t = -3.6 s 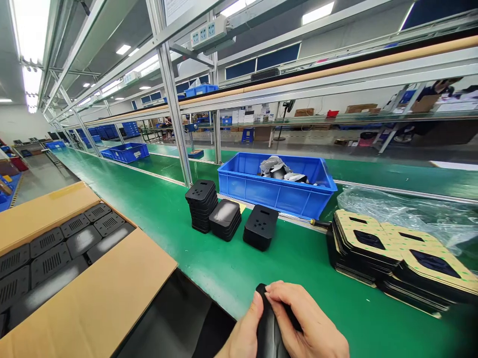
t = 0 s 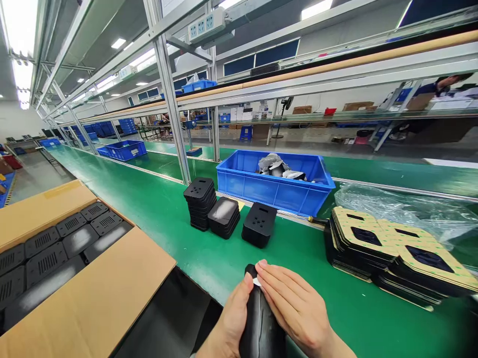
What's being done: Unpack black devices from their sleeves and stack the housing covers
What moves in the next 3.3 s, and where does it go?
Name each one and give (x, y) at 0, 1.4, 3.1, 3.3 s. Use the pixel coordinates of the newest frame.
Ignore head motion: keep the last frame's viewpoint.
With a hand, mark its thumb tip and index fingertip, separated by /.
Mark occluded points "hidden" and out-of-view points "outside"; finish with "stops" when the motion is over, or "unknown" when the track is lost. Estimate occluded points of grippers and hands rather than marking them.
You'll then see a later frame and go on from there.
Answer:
black housing cover: (261, 320) (261, 323) (244, 313) (255, 319)
black and white protective sleeve: (261, 322) (261, 327) (244, 316) (255, 322)
left hand: (249, 274)/(269, 270) (243, 290)/(264, 272) (225, 269)/(242, 254) (234, 276)/(252, 260)
right hand: (271, 289)/(257, 283) (276, 299)/(263, 301) (280, 299)/(267, 300) (275, 297)/(265, 283)

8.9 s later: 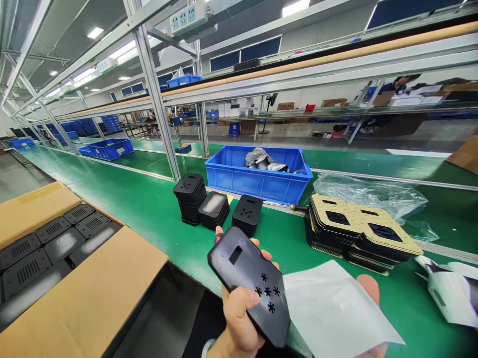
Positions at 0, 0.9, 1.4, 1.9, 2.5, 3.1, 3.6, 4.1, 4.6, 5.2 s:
black housing cover: (250, 285) (252, 272) (246, 267) (247, 207) stops
black and white protective sleeve: (336, 313) outside (462, 285) hidden hidden hidden hidden hidden hidden hidden
black housing cover: (213, 205) (213, 205) (213, 205) (213, 205) (213, 205) (216, 223) (230, 267) (251, 305) (260, 311) (261, 313)
black and white protective sleeve: (213, 205) (213, 205) (213, 205) (213, 205) (213, 205) (216, 223) (230, 267) (251, 305) (260, 311) (261, 313)
left hand: (255, 293)/(227, 235) (233, 248)/(240, 234) (223, 240)/(249, 241) (211, 232)/(202, 218) (216, 217)/(202, 207) (217, 242)/(199, 224) (204, 237)/(240, 240) (240, 266)/(262, 255) (249, 273)/(272, 269) (250, 272)/(276, 274)
right hand: (360, 306)/(333, 281) (410, 293)/(472, 327) (266, 270)/(255, 264) (258, 213)/(259, 213) (238, 251)/(237, 252) (222, 227)/(223, 225) (247, 273)/(243, 257) (259, 274)/(252, 270) (264, 271)/(259, 273) (264, 274)/(263, 279)

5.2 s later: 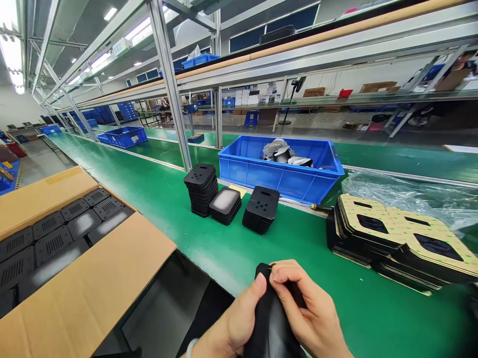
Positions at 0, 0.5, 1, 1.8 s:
black housing cover: (272, 318) (268, 317) (266, 311) (255, 263)
black and white protective sleeve: (272, 318) (268, 317) (266, 311) (264, 270)
left hand: (263, 273)/(292, 278) (261, 269)/(291, 286) (252, 261)/(296, 294) (263, 281)/(258, 239)
right hand: (279, 278)/(277, 283) (278, 268)/(274, 272) (273, 270)/(263, 269) (260, 259)/(258, 286)

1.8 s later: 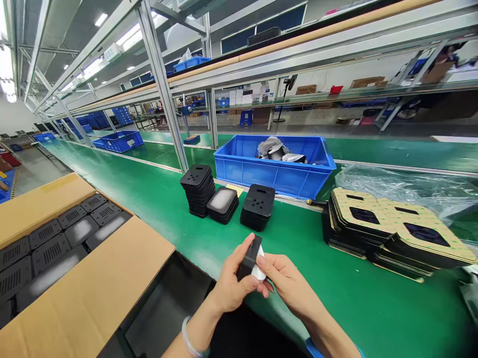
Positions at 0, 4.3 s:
left hand: (259, 278)/(253, 237) (230, 235)/(257, 232)
right hand: (255, 256)/(255, 283) (277, 268)/(263, 259)

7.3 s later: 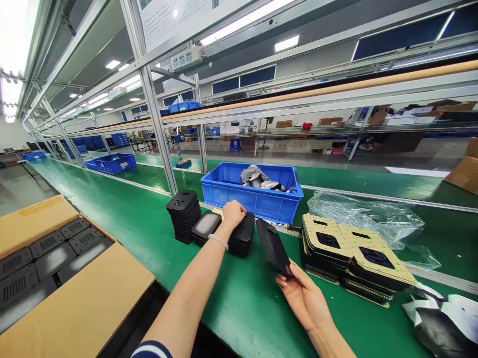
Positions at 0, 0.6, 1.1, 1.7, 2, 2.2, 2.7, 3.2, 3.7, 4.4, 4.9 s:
black housing cover: (273, 248) (250, 225) (238, 223) stops
black housing cover in sleeve: (206, 225) (206, 225) (209, 223) (201, 253) (204, 254) (230, 275) (250, 326) (249, 334) (250, 337) stops
stack of sleeved black covers: (205, 234) (205, 234) (208, 230) (197, 264) (191, 269) stops
left hand: (247, 212)/(243, 209) (221, 221)/(217, 214) (215, 236)/(211, 222) (214, 279)/(204, 252) (210, 268)/(195, 238) (235, 299)/(216, 251) (232, 297)/(271, 322) (240, 309)/(267, 307) (241, 315)/(272, 314) (251, 320)/(261, 311) (249, 319)/(261, 310)
right hand: (290, 266)/(284, 258) (263, 233)/(263, 232) (252, 239)/(253, 237) unknown

